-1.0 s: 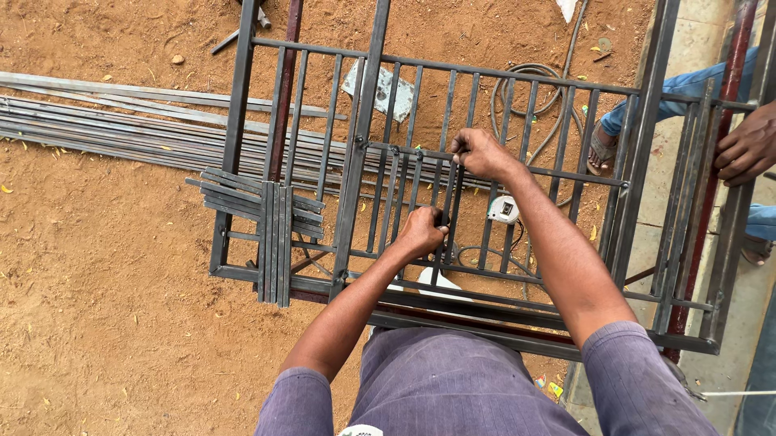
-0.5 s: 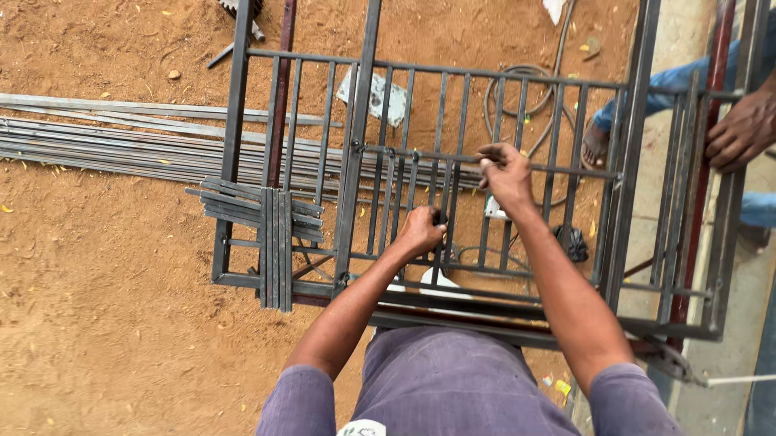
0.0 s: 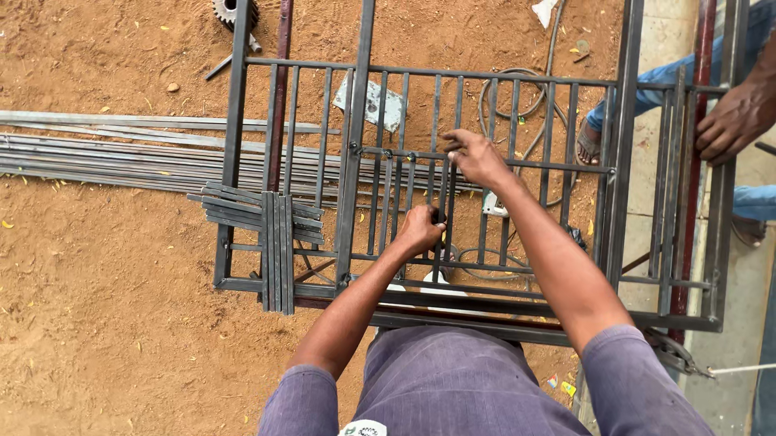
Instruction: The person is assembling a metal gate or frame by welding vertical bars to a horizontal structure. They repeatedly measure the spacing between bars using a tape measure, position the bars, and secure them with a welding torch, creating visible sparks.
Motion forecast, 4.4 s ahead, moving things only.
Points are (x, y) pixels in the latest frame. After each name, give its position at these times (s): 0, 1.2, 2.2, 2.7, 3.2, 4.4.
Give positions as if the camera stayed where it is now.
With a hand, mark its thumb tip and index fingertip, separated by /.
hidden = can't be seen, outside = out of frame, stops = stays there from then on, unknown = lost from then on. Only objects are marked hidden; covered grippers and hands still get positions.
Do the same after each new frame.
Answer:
short dark metal bar: (450, 211) (449, 210) (429, 235) (444, 217) (442, 220) (445, 229)
welding electrode holder with rod: (671, 352) (671, 352) (671, 352) (674, 361) (712, 408) (518, 323)
right hand: (452, 157)/(445, 138) (449, 159)/(442, 145) (646, 354)/(647, 367) (667, 325)/(659, 337) (703, 380)/(721, 380) (469, 313)/(519, 273)

